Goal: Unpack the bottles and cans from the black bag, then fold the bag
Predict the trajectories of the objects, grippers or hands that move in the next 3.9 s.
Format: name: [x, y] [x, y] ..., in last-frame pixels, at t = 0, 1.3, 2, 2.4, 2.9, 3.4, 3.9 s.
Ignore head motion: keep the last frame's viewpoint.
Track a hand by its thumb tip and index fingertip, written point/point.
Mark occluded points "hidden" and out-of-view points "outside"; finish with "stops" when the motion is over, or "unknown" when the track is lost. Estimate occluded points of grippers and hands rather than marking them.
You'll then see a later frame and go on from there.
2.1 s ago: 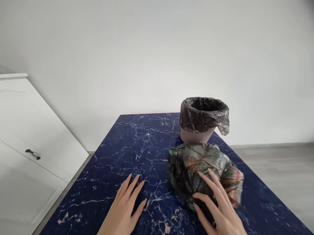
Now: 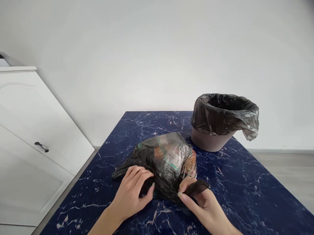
black plastic bag: [159, 163] [157, 173] [156, 177] [157, 178] [148, 182] [150, 179] [152, 181]
clear bottle with teal cap: [173, 160] [173, 160] [173, 160] [160, 173] [121, 160] [75, 169] [90, 152]
left hand: [151, 182]/[155, 177] [129, 172]/[130, 183] [138, 181]/[132, 164] [130, 178]/[137, 173] [100, 159]/[100, 157] [79, 156]/[69, 150] [108, 154]/[89, 151]
right hand: [181, 193]/[182, 195] [196, 161]/[194, 156] [192, 165]/[189, 168] [191, 170]/[190, 168] [190, 171]/[188, 168] stops

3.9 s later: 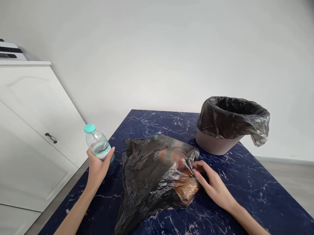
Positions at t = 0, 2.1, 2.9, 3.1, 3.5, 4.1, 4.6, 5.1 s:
black plastic bag: [156, 178] [156, 180] [181, 175] [181, 174] [180, 176] [178, 176] [176, 177] [176, 178]
orange soda can: [173, 159] [172, 165] [128, 154] [126, 155] [124, 155] [121, 152] stops
left hand: [115, 148]/[97, 144] [168, 173]/[165, 155] [135, 157]/[127, 144] [134, 154]/[122, 143] [131, 157]/[123, 146] [139, 163]/[139, 159] [153, 169]/[151, 186] [159, 182]/[167, 175]
right hand: [194, 171]/[192, 169] [198, 166]/[195, 159] [229, 153]/[228, 157] [227, 154]/[225, 157] [223, 155]/[221, 157] [222, 156]/[220, 158] [211, 156]/[210, 151] [213, 154]/[209, 159]

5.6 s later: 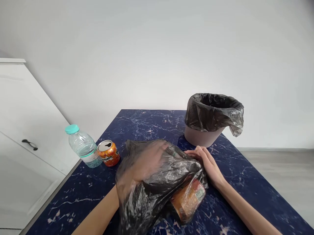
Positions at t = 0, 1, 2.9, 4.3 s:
black plastic bag: [162, 180] [171, 174] [173, 164] [187, 195]
clear bottle with teal cap: [171, 148] [171, 160] [59, 181] [59, 181]
left hand: [168, 158]/[172, 146] [164, 169]/[157, 148] [73, 176]/[28, 167] [192, 224]/[193, 217]
right hand: [199, 147]/[194, 153] [205, 146]/[202, 147] [208, 145]/[205, 144] [207, 145]/[205, 146]

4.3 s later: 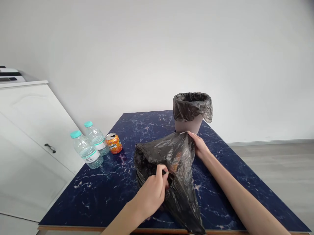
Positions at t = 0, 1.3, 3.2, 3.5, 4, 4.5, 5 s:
black plastic bag: [169, 166] [161, 172] [168, 161] [164, 162] stops
orange soda can: [174, 166] [167, 168] [137, 155] [110, 160] [105, 161] [102, 157] [102, 157]
left hand: [166, 177]/[169, 176] [170, 176]/[174, 177] [142, 161]/[128, 146] [115, 159]/[97, 152] [111, 165]/[91, 159] [117, 171]/[115, 168] [133, 175]/[135, 175]

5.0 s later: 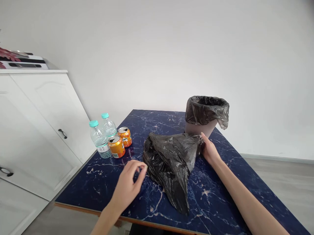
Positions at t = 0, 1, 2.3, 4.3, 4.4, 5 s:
black plastic bag: [172, 163] [180, 185] [159, 179] [222, 20] [192, 123] [194, 189]
left hand: [145, 168]/[146, 168] [144, 231]/[146, 216] [146, 147]/[147, 142] [151, 115]/[158, 108] [149, 149]/[156, 149] [180, 155]/[182, 151]
right hand: [201, 134]/[197, 136] [201, 167]/[201, 157] [204, 199]/[200, 187] unknown

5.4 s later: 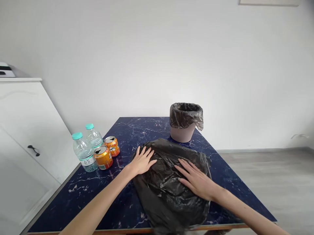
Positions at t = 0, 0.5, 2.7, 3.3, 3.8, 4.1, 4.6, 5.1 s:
black plastic bag: [173, 184] [173, 185] [154, 198] [165, 191] [195, 174] [207, 168] [208, 167] [204, 167]
left hand: [157, 161]/[157, 154] [142, 175]/[145, 170] [126, 189]/[150, 192] [152, 190]/[158, 176] [132, 192]/[131, 175] [133, 193]/[134, 180] [133, 192]/[135, 180] [134, 190]/[136, 178]
right hand: [180, 180]/[175, 166] [178, 230]/[171, 216] unknown

